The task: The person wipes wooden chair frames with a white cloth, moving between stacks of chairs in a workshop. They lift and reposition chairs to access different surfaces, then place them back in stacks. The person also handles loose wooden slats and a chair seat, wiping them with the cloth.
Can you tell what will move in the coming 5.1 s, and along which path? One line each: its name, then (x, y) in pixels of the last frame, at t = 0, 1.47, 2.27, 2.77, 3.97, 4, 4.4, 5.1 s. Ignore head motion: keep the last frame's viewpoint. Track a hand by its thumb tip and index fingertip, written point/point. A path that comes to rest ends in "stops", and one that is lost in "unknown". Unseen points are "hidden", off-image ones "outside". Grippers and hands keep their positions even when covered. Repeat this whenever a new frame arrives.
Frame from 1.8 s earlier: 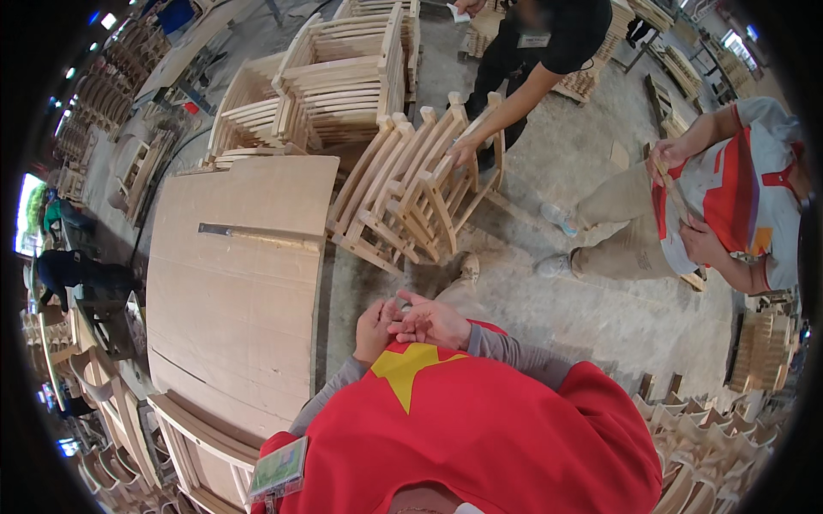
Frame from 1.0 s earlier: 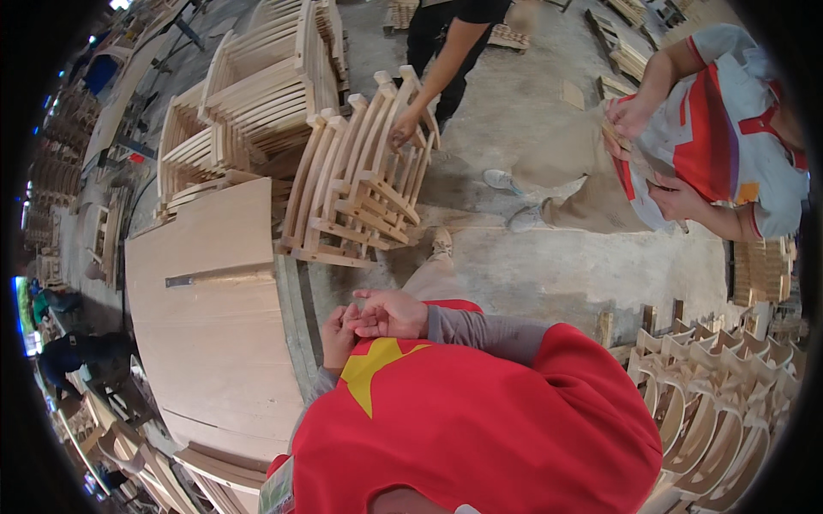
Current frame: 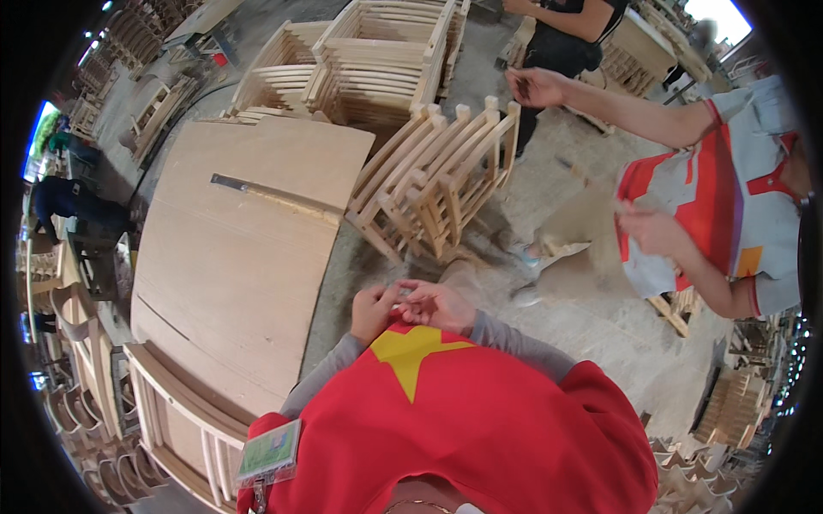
wooden-handled glue brush: hidden (465, 334) (278, 292) (251, 259) (215, 255) stops
left hand: (396, 286)/(397, 300) (477, 302)/(494, 290) (266, 277)/(245, 272) (283, 255)/(262, 240) (385, 469)/(366, 468) (386, 472)/(367, 472) outside outside
right hand: (414, 298)/(402, 286) (536, 381)/(525, 370) (478, 329)/(468, 320) (346, 233)/(339, 237) (384, 443)/(379, 441) (382, 448)/(377, 445) outside outside

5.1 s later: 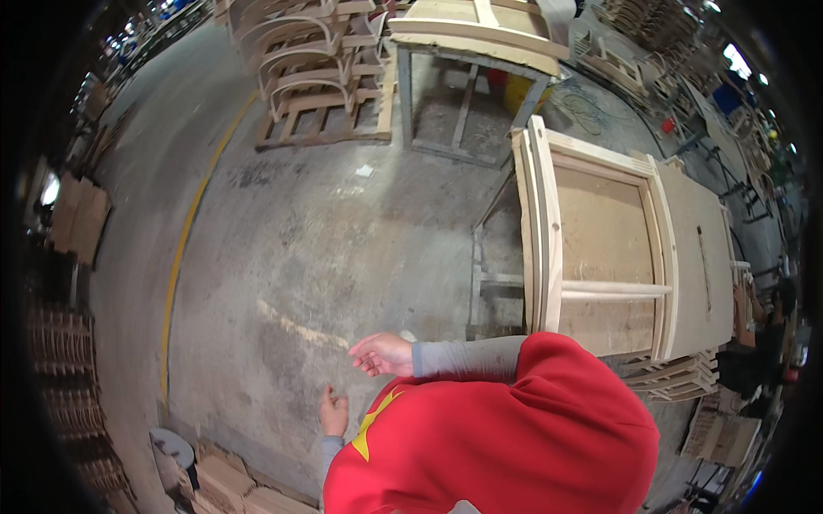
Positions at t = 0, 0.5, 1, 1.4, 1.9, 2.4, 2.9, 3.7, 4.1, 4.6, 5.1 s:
white wiping cloth: hidden hidden hidden hidden hidden hidden hidden hidden (558, 65) (576, 59) (601, 42)
left hand: (344, 396)/(328, 384) (290, 229)/(290, 224) (391, 71)/(399, 68) (470, 44)/(483, 37) (533, 55)/(543, 43) (532, 56)/(532, 49) (527, 54)/(525, 47) (535, 53)/(526, 46) (538, 52)/(528, 45) (536, 54)/(533, 50) (545, 47)/(544, 42)
right hand: (357, 353)/(353, 354) (374, 194)/(377, 198) (446, 128)/(444, 128) (502, 88)/(496, 92) (543, 99)/(535, 96) (575, 98)/(568, 97) (581, 82)/(579, 84) (542, 82)/(541, 85) (563, 68)/(564, 68) (583, 61)/(583, 61) (607, 43)/(606, 46)

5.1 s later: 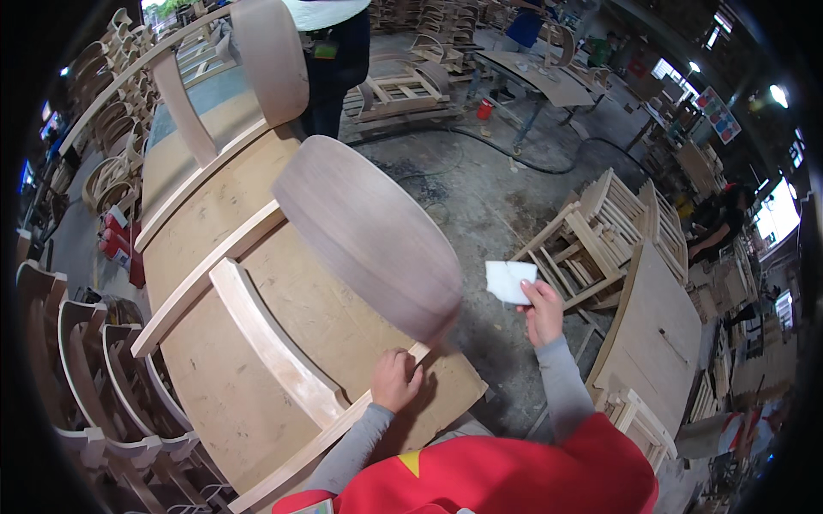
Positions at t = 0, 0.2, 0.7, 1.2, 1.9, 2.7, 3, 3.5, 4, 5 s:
white wiping cloth: (509, 280) (498, 342) (477, 453) outside outside outside outside outside (689, 479) (684, 373)
left hand: (420, 368)/(409, 356) (412, 368)/(403, 362) (474, 452)/(474, 440) outside outside outside outside outside (697, 458)/(695, 458) (682, 352)/(679, 347)
right hand: (526, 284)/(523, 283) (517, 345)/(514, 337) (489, 458)/(491, 450) outside outside outside outside outside (690, 479)/(689, 476) (685, 373)/(683, 371)

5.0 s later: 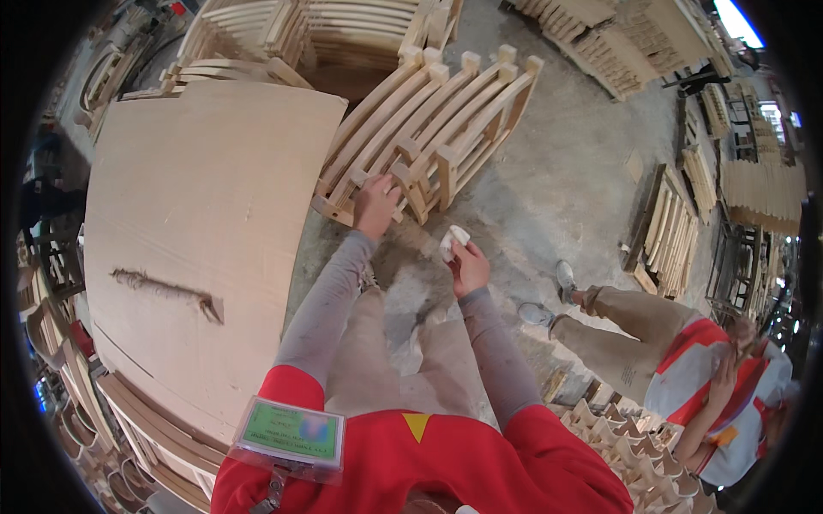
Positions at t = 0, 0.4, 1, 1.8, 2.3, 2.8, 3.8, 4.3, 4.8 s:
white wiping cloth: (453, 242) (429, 199) (409, 189) (400, 188) (409, 210) (413, 194) (409, 185) (383, 199) (371, 189)
left hand: (398, 188)/(389, 174) (400, 178)/(390, 163) (394, 180)/(385, 168) (388, 179)/(381, 168) (388, 178)/(381, 167) (395, 176)/(385, 166) (394, 177)/(385, 168) (351, 174)/(342, 170) (358, 175)/(347, 169)
right hand: (455, 241)/(456, 232) (423, 198)/(425, 201) (404, 194)/(406, 189) (400, 189)/(400, 185) (414, 212)/(412, 206) (417, 192)/(416, 192) (412, 181)/(409, 181) (381, 193)/(381, 193) (371, 187)/(373, 187)

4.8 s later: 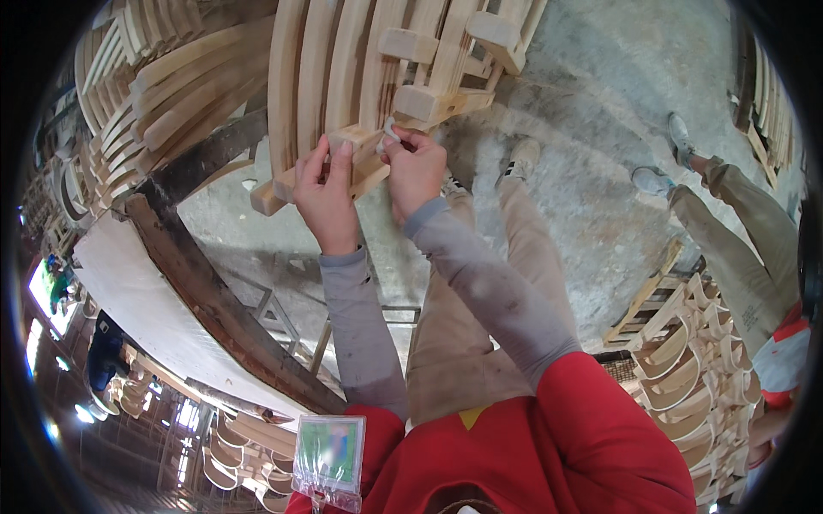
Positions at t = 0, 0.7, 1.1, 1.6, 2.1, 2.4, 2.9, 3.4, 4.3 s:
white wiping cloth: (387, 137) (389, 137) (400, 177) (363, 192) (374, 196) (362, 197) (431, 192) (604, 103) outside
wooden chair side frame: (508, 28) (508, 28) (508, 28) (508, 28) (508, 28) (508, 28) (508, 28) (508, 28) outside
left hand: (348, 145)/(328, 137) (334, 154)/(328, 139) (278, 219)/(270, 205) (309, 212)/(309, 205) (308, 214)/(307, 206) (316, 212)/(315, 207) (319, 210)/(315, 204) (555, 6)/outside (590, 2)/outside
right hand: (385, 138)/(389, 130) (388, 138)/(392, 131) (405, 181)/(403, 169) (362, 189)/(366, 175) (376, 196)/(374, 182) (358, 196)/(361, 182) (441, 200)/(437, 177) (620, 111)/(609, 95) outside

